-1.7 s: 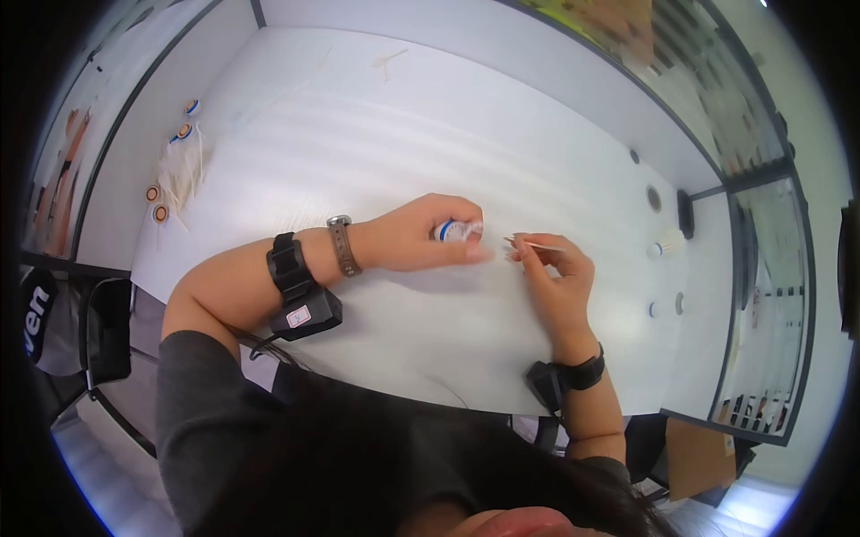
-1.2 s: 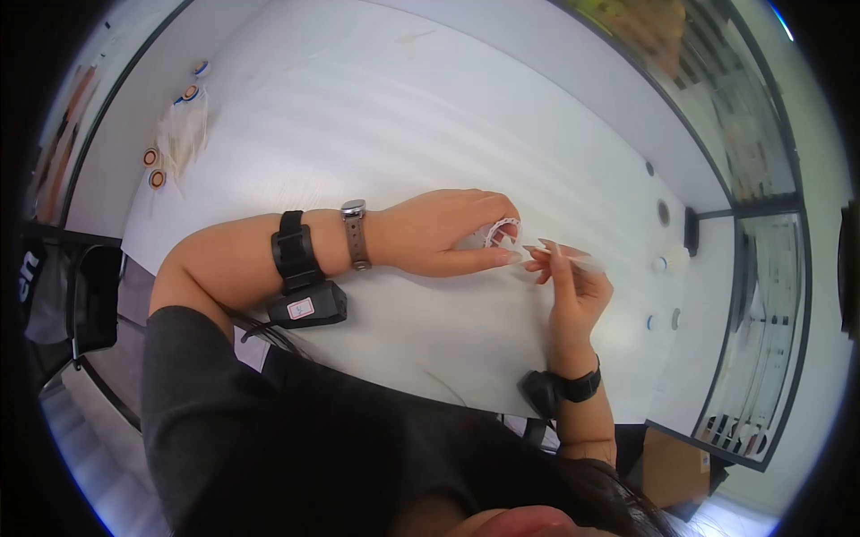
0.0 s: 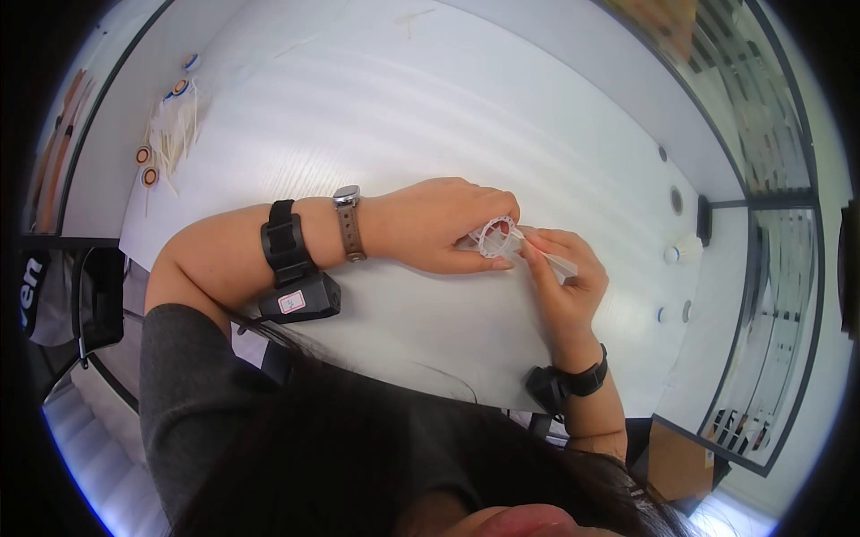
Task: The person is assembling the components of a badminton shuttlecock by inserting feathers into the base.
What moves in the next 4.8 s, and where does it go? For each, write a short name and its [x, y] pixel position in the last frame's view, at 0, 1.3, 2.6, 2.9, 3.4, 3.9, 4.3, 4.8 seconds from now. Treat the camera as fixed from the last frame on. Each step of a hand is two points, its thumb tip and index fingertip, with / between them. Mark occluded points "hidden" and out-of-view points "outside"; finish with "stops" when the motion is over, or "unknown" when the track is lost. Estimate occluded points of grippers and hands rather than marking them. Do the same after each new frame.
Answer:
single white feather: [548, 256] [525, 251] [535, 257] [528, 264] [525, 259] stops
right hand: [527, 250]/[529, 237] [537, 258]/[542, 243] [528, 254]/[529, 257] [518, 259]/[520, 266] [523, 259]/[526, 265] [517, 253]/[515, 258] stops

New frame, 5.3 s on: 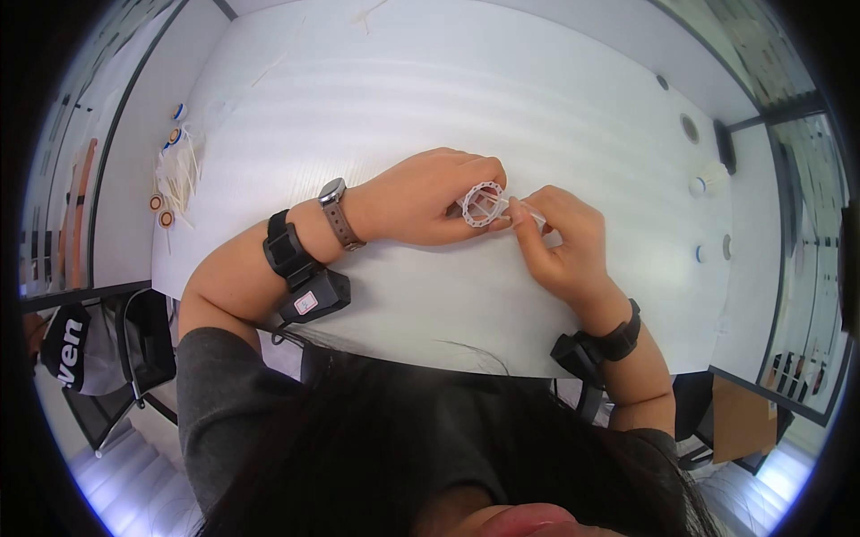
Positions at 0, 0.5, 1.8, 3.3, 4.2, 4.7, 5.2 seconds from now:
shuttlecock base with white plastic frame: [482, 204] [481, 205] [481, 209] [485, 188] [485, 189] [491, 194] [485, 180]
single white feather: [525, 213] [521, 217] [525, 217] [524, 191] [526, 193] [529, 198] [521, 183]
left hand: [494, 226]/[488, 197] [497, 225]/[488, 200] [491, 228]/[491, 202] [514, 230]/[503, 182] [509, 230]/[504, 184] [503, 224]/[522, 180] [497, 200]/[533, 126]

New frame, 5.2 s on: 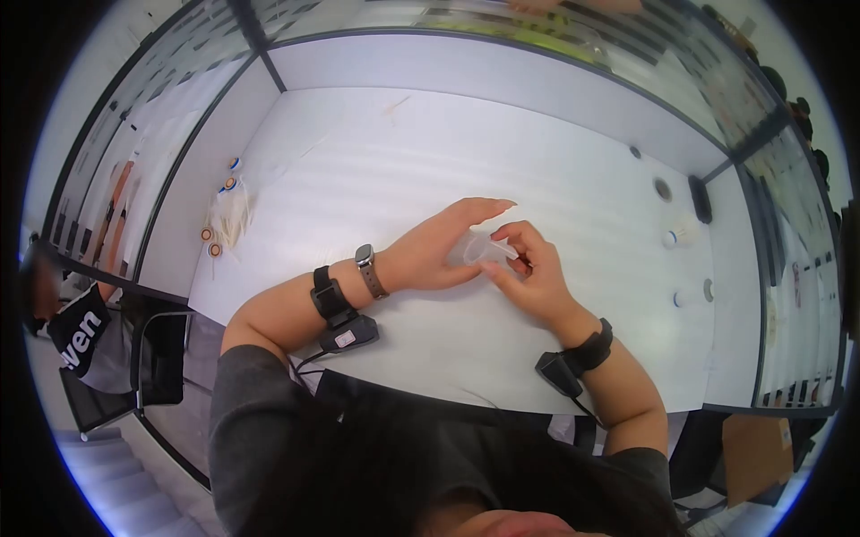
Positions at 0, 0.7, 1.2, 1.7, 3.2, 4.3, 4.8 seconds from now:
shuttlecock base with white plastic frame: [477, 248] [465, 252] [465, 251] [479, 256] [489, 207] stops
single white feather: [503, 250] [486, 242] [487, 245] [496, 251] [511, 190] stops
left hand: [485, 263]/[508, 207] [476, 266]/[510, 209] [476, 293]/[508, 216] [360, 211]/[338, 136] [265, 223]/[242, 194] [255, 219]/[210, 200] [254, 219]/[196, 216]
right hand: [486, 264]/[498, 244] [479, 255]/[497, 268] [482, 252]/[496, 266] [503, 240]/[505, 259] [531, 217]/[518, 223] [532, 216]/[522, 220] [536, 216]/[532, 218]

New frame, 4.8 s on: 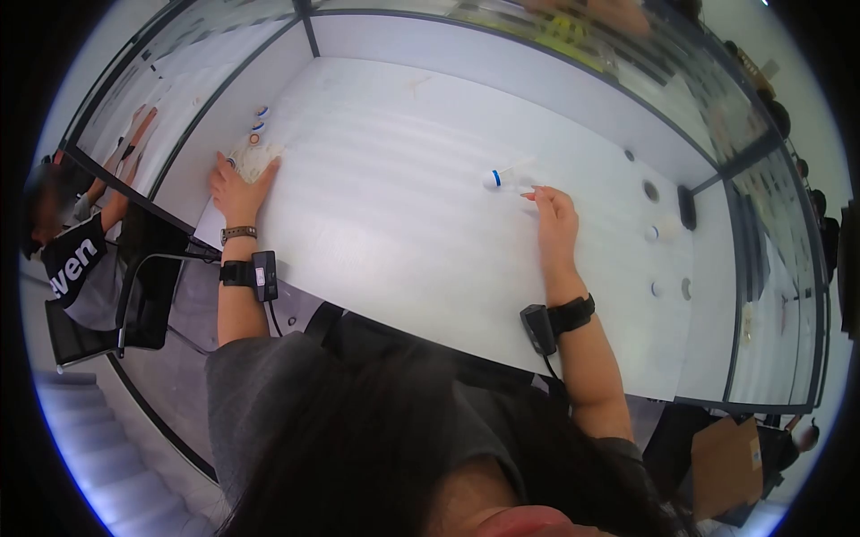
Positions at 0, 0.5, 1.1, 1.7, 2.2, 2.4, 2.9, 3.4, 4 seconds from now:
pile of white feathers: [254, 161] [262, 160] [283, 158] [294, 169] [300, 165] [311, 165] [374, 180] [415, 184] [411, 185]
blue-banded cork base: hidden hidden [256, 174] [261, 175] [270, 174] [279, 176] [326, 181] [382, 189] [378, 178]
blue-banded cork base: [230, 162] [235, 156] [263, 150] [277, 148] [281, 145] [294, 147] [370, 150] [433, 150] [430, 149]
blue-banded cork base: [254, 140] [254, 140] [287, 125] [292, 133] [292, 132] [294, 135] [356, 133] [404, 146] [404, 147]
blue-banded cork base: [258, 128] [258, 128] [258, 128] [258, 128] [286, 126] [286, 122] [296, 111] stops
left hand: [275, 164]/[220, 152] [263, 154]/[231, 146] [279, 162]/[266, 141] [245, 153]/[234, 153] [293, 163]/[276, 135] [306, 175]/[291, 136] [364, 188]/[360, 143] [408, 199]/[408, 157] [381, 177]/[385, 147]

